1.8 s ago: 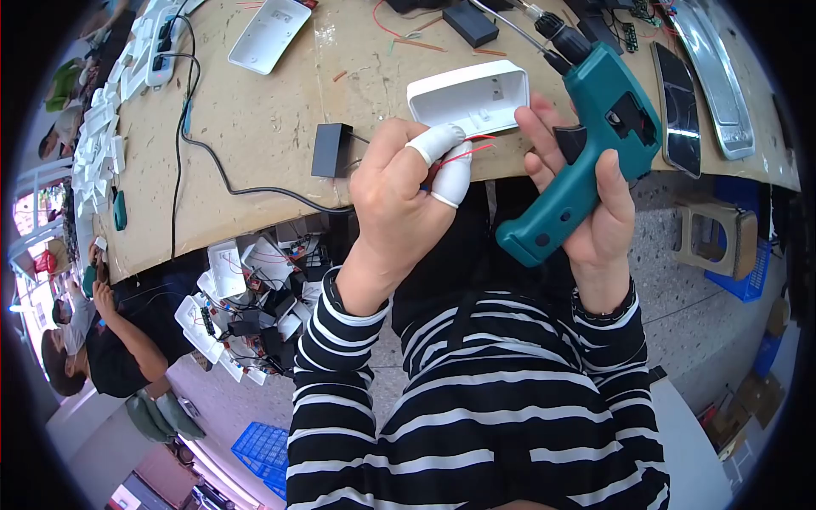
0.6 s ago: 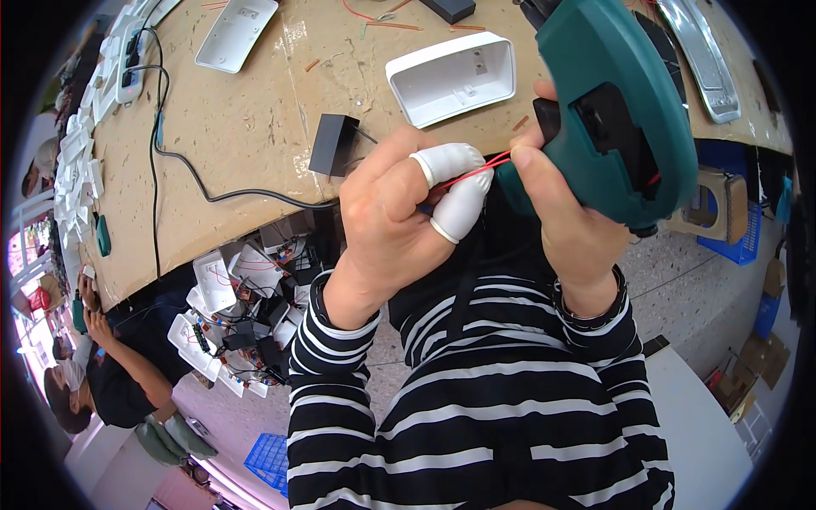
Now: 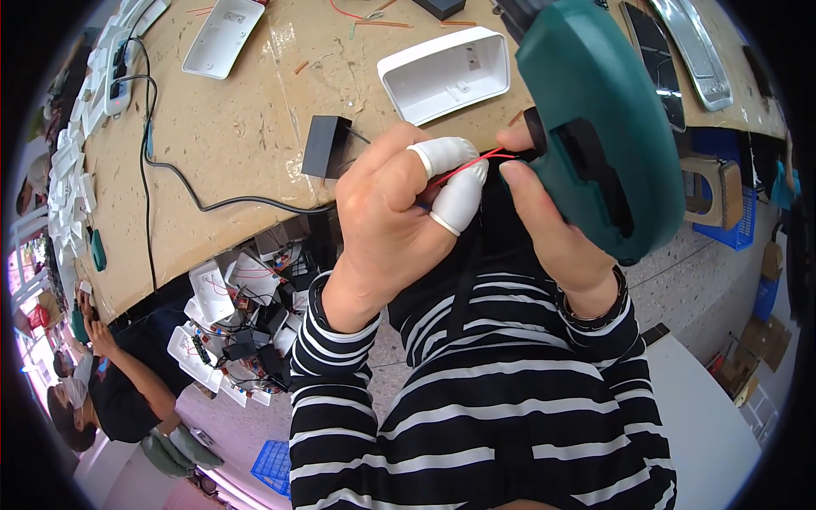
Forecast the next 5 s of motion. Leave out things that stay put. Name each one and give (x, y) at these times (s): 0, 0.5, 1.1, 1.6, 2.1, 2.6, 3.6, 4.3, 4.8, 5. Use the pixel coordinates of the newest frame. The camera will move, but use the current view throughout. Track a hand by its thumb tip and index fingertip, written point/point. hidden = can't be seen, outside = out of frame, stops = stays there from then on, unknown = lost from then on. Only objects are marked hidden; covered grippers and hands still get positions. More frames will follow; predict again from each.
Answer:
teal soldering gun: (597, 127) (616, 114) (605, 125) (607, 121) (604, 128) (608, 121) (662, 153) (636, 235) (622, 222) (622, 213)
left hand: (472, 170)/(466, 155) (466, 174)/(462, 157) (465, 173)/(459, 153) (475, 170)/(467, 157) (474, 166)/(465, 154) (469, 166)/(460, 149) (450, 137)/(442, 116) (440, 94)/(432, 94) (444, 91)/(436, 93) (445, 88)/(437, 90)
right hand: (516, 166)/(517, 134) (532, 162)/(568, 75) (519, 166)/(538, 99) (526, 154)/(544, 103) (523, 160)/(544, 99) (529, 153)/(545, 107) (596, 180)/(633, 113) (587, 284)/(603, 222) (576, 270)/(588, 206) (578, 260)/(594, 196)

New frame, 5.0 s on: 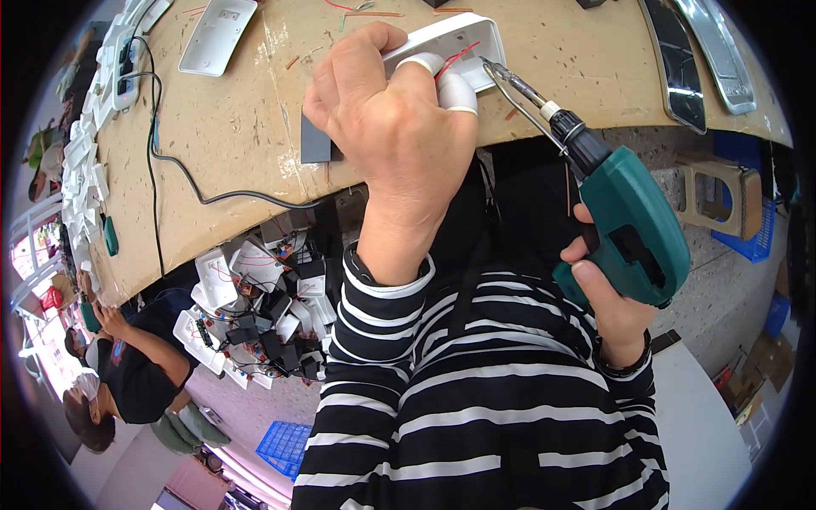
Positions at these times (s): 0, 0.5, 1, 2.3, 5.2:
teal soldering gun: (630, 219) (626, 206) (625, 199) (629, 200) (631, 206)
left hand: (437, 79)/(428, 81) (438, 77)/(427, 82) (439, 74)/(426, 60) stops
right hand: (579, 267)/(600, 198) (576, 255)/(597, 187) (575, 248)/(596, 195) (575, 258)/(605, 185) (578, 264)/(609, 185)

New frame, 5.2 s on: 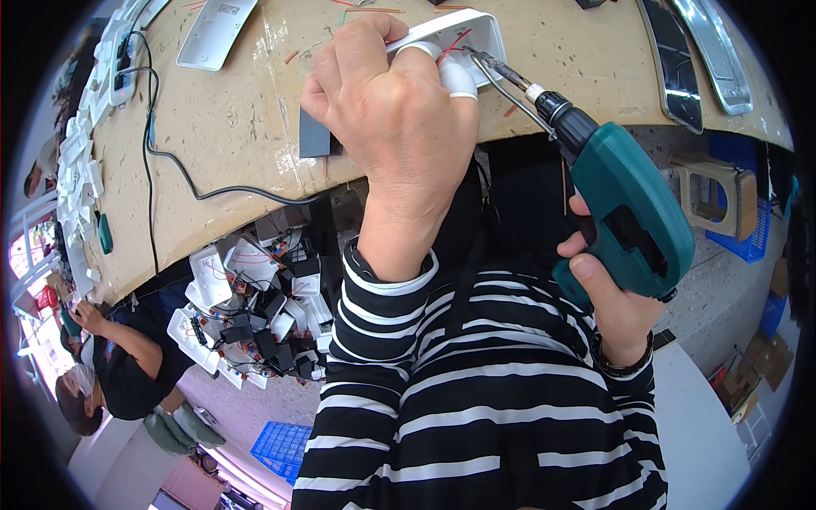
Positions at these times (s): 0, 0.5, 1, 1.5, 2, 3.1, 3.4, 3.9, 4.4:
teal soldering gun: (629, 204) (626, 199) (639, 214) (665, 237) (679, 204) (675, 232) (647, 236) (633, 224) (622, 197)
left hand: (444, 64)/(426, 51) (444, 67)/(424, 51) (439, 68)/(424, 52) (441, 73)/(428, 63) (426, 97)/(429, 76) (436, 73)/(428, 69) (438, 70)/(430, 69) (441, 68)/(430, 72) (446, 64)/(430, 64)
right hand: (576, 261)/(607, 183) (574, 258)/(606, 180) (584, 265)/(616, 192) (606, 284)/(647, 202) (633, 247)/(654, 165) (622, 275)/(654, 190) (590, 287)/(622, 202) (575, 271)/(606, 193) (571, 247)/(596, 177)

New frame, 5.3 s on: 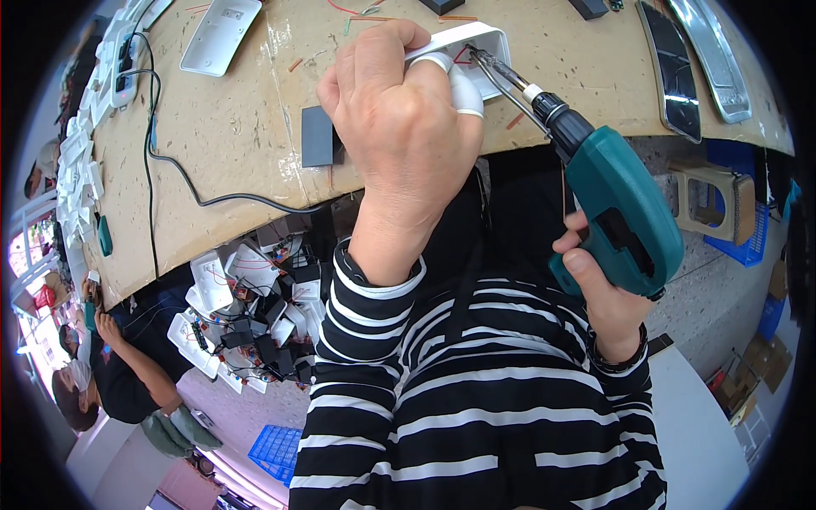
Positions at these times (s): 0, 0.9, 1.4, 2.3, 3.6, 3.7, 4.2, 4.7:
teal soldering gun: (620, 204) (623, 213) (619, 207) (659, 235) (676, 171) (677, 170) (675, 182) (690, 173)
white plastic housing: (451, 61) (448, 61) (449, 62) (437, 68) (202, 377) stops
white plastic housing: (221, 36) (221, 36) (221, 36) (221, 36) (221, 36) (221, 36) (221, 36) (367, 51)
black module with circuit board and red wires: (318, 136) (317, 137) (318, 136) (297, 158) hidden hidden hidden hidden
left hand: (448, 75)/(435, 73) (445, 77)/(432, 75) (447, 78)/(434, 75) (455, 113)/(413, 45) (213, 373)/(212, 393) (207, 378)/(208, 381) (181, 158)/(140, 149) (323, 67)/(334, 26)
right hand: (570, 254)/(590, 202) (572, 263)/(600, 192) (568, 255)/(596, 189) (605, 278)/(636, 195) (642, 212)/(654, 140) (642, 211)/(654, 139) (642, 232)/(656, 142) (663, 212)/(671, 136)

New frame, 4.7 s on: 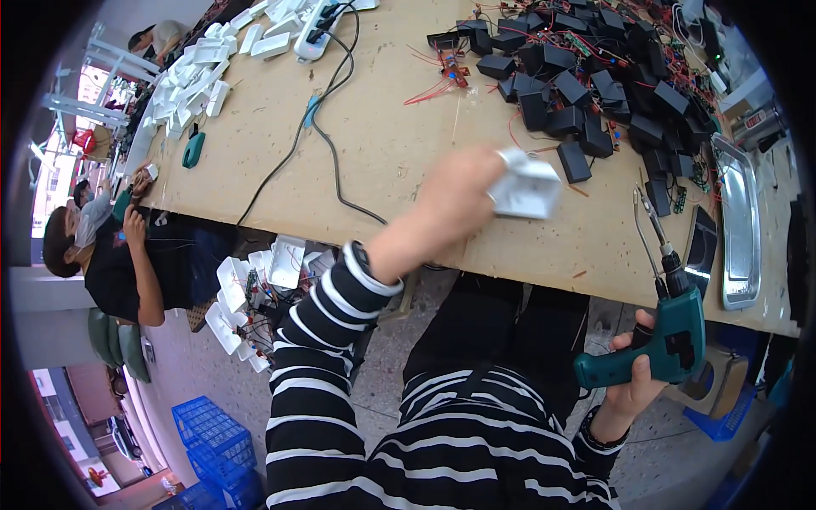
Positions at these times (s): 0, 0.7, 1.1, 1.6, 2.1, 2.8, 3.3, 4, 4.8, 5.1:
teal soldering gun: (671, 337) (673, 338) (676, 336) (682, 331) (678, 334) (638, 270) (626, 250) (634, 269) (639, 383) (627, 381)
white plastic housing: (523, 189) (543, 217) (543, 217) (543, 217) (543, 217) (543, 217) (543, 217) (543, 217) (555, 222) (559, 221)
black module with circuit board and red wires: (442, 42) (442, 42) (446, 45) (439, 37) (440, 85) (438, 215) stops
left hand: (486, 176)/(508, 153) (433, 89)/(441, 88) (428, 84)/(438, 85) (415, 47)/(422, 51) (399, 97)/(406, 80) (519, 265)/(538, 256) (535, 256)/(542, 248) (534, 273)/(542, 263) (534, 231)/(534, 227) (546, 225)/(544, 214)
right hand: (643, 355)/(669, 311) (647, 360)/(666, 313) (650, 358)/(669, 311) (655, 354)/(673, 306) (650, 355)/(671, 306) (621, 286)/(625, 242) (614, 261)/(611, 223) (574, 287)/(614, 242) (594, 399)/(636, 352) (581, 400)/(621, 354)

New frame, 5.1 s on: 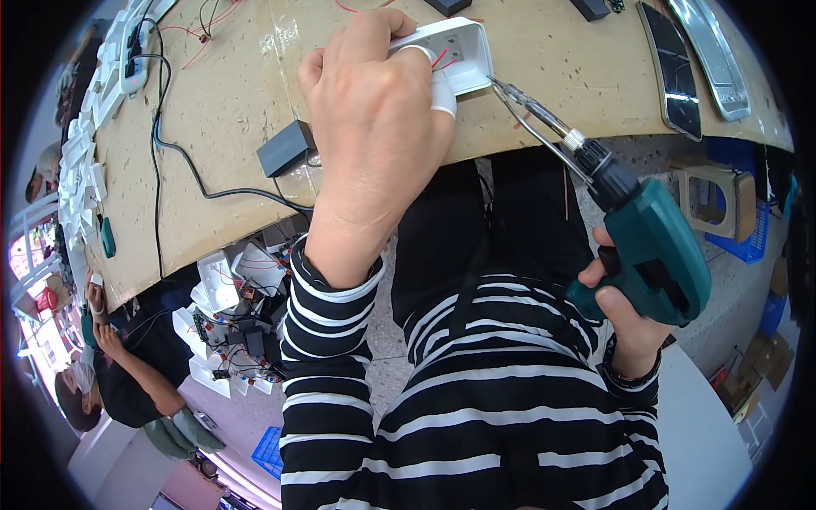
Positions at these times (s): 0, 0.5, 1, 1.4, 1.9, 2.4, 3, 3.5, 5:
teal soldering gun: (654, 249) (637, 223) (624, 206) (616, 199) (613, 200) (609, 201) (609, 200) (610, 205) (657, 246)
right hand: (601, 293)/(632, 212) (583, 274)/(608, 197) (576, 259)/(600, 181) (568, 256)/(592, 185) (562, 257)/(584, 193) (556, 260)/(574, 209) (553, 259)/(573, 199) (554, 265)/(582, 193) (598, 295)/(638, 206)

